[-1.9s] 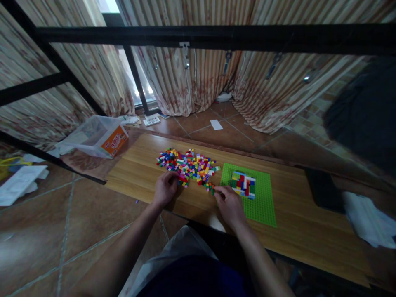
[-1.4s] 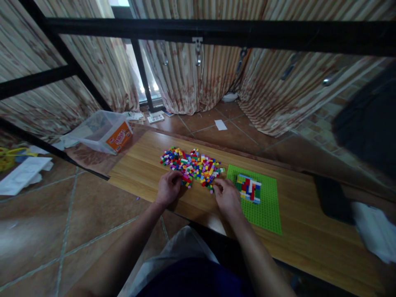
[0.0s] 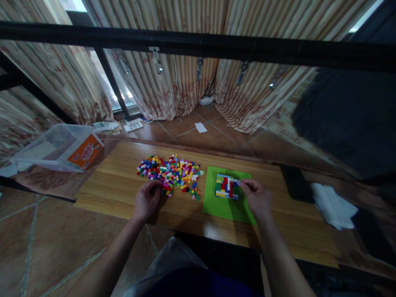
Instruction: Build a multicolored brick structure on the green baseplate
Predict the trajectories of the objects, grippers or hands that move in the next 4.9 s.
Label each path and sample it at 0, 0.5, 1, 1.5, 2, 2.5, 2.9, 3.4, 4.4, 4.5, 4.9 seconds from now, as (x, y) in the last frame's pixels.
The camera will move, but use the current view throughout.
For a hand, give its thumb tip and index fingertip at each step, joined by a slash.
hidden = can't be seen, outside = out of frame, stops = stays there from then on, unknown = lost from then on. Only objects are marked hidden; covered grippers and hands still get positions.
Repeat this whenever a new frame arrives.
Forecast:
small white brick: (239, 183) (231, 180) (232, 181) (233, 183) hidden hidden hidden hidden hidden hidden hidden
long red brick: (165, 187) (165, 187) (165, 187) (165, 187) (165, 187) (165, 187) (165, 187) (165, 187) (170, 188) (171, 187) (188, 194)
pink brick: (166, 185) (166, 185) (166, 185) (166, 185) (166, 185) (166, 185) (166, 185) (166, 185) (179, 188) (181, 189) (187, 190)
right hand: (239, 182)/(239, 183) (234, 181)/(232, 181) (235, 181)/(231, 181) (235, 184)/(231, 181) (235, 185)/(229, 180) (241, 190)/(232, 181) (240, 197)/(229, 182) (231, 188)/(226, 182) (172, 190)/(170, 186) (172, 188)/(171, 184) (189, 189)/(187, 192)

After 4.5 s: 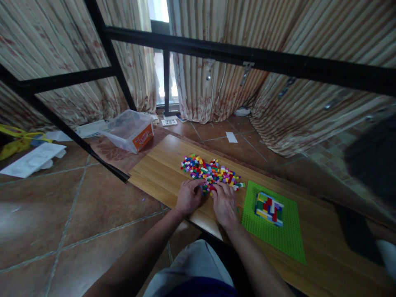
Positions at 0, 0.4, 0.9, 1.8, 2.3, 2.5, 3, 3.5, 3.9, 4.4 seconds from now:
long red brick: (212, 189) (233, 201) (238, 213) (273, 242) (252, 221) (246, 215) (249, 219) (263, 216) (294, 225) (293, 217)
pink brick: (224, 194) (232, 197) (239, 210) (276, 236) (253, 215) (246, 210) hidden hidden hidden hidden
left hand: (199, 189)/(206, 183) (200, 189)/(205, 183) (198, 186)/(203, 182) (200, 186)/(203, 183) (202, 186)/(202, 182) (227, 198)/(225, 196) (250, 208)/(244, 216) (239, 193)/(235, 198) (236, 192)/(229, 189) (231, 200)/(231, 200)
right hand: (214, 191)/(211, 186) (238, 197)/(230, 199) (243, 213)/(244, 204) (280, 241)/(269, 230) (260, 220)/(253, 209) (253, 218)/(250, 207) (253, 221)/(248, 219) (266, 222)/(264, 216) (300, 233)/(300, 228) (305, 221)/(295, 222)

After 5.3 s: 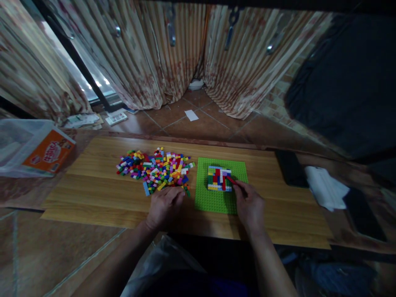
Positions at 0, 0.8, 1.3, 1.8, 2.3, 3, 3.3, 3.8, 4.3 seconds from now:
long red brick: (231, 181) (231, 190) (237, 192) (239, 170) (206, 188) (189, 190) (180, 194) (182, 193) (185, 192)
long light blue brick: (146, 189) (146, 189) (146, 189) (146, 189) (146, 189) (145, 189) (154, 190) (159, 191) (160, 191)
left hand: (183, 193)/(183, 194) (182, 193)/(183, 194) (182, 193)/(183, 194) (182, 193)/(184, 194) (180, 192)/(182, 192) (147, 195)/(142, 184) (158, 195)/(154, 182) (162, 196)/(159, 184) (165, 194)/(161, 184)
right hand: (236, 186)/(234, 183) (239, 197)/(236, 195) (245, 197)/(242, 195) (245, 173)/(241, 173) (215, 192)/(211, 189) (193, 194)/(192, 190) (184, 191)/(181, 190) (171, 182)/(169, 183) (208, 180)/(207, 180)

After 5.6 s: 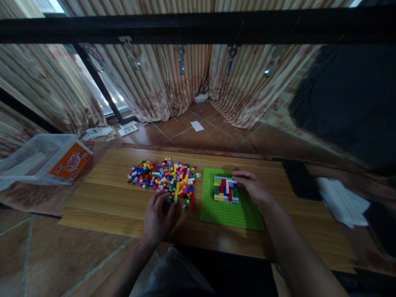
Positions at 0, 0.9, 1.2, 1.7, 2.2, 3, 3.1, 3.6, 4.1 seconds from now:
long light blue brick: (168, 200) (169, 201) (169, 201) (168, 201) (169, 201) (166, 204) (168, 212) (214, 245) (233, 225)
left hand: (174, 202)/(171, 195) (175, 203)/(172, 195) (175, 203)/(172, 196) (175, 202)/(172, 195) (175, 203)/(173, 195) (173, 211)/(167, 196) (174, 218)/(169, 202) (212, 247)/(208, 241) (213, 223)/(213, 210)
right hand: (233, 178)/(232, 175) (233, 178)/(229, 177) (232, 177)/(229, 179) (235, 178)/(233, 180) (231, 181)/(232, 180) (226, 197)/(224, 194) (208, 213)/(206, 207) (208, 246)/(202, 237) (242, 233)/(236, 222)

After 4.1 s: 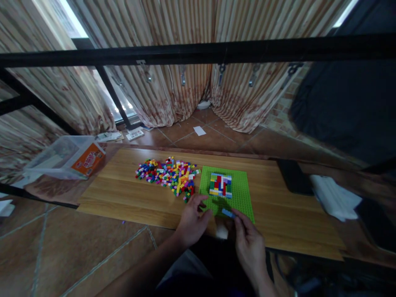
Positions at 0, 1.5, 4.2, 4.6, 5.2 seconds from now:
long red brick: (193, 191) (193, 191) hidden (218, 178) (231, 186)
long light blue brick: (228, 213) (232, 189) (229, 188) stops
left hand: (210, 211)/(210, 200) (219, 199)/(219, 187) unknown
right hand: (235, 219)/(231, 211) (236, 191)/(234, 191) (192, 191)/(188, 186) (219, 184)/(219, 177) (234, 183)/(234, 182)

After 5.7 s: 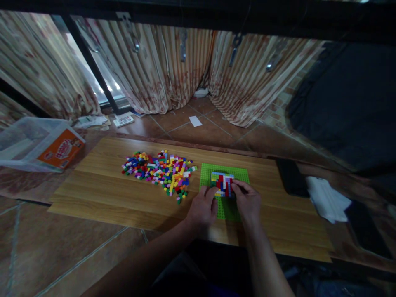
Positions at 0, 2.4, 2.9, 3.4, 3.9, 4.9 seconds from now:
long yellow brick: (171, 186) (171, 186) (191, 183) (214, 178) (235, 186) (235, 186)
right hand: (234, 184)/(231, 181) (182, 192)/(177, 188) (176, 190)/(174, 189) (217, 184)/(214, 181) (236, 185)/(233, 188) (230, 185)/(233, 185)

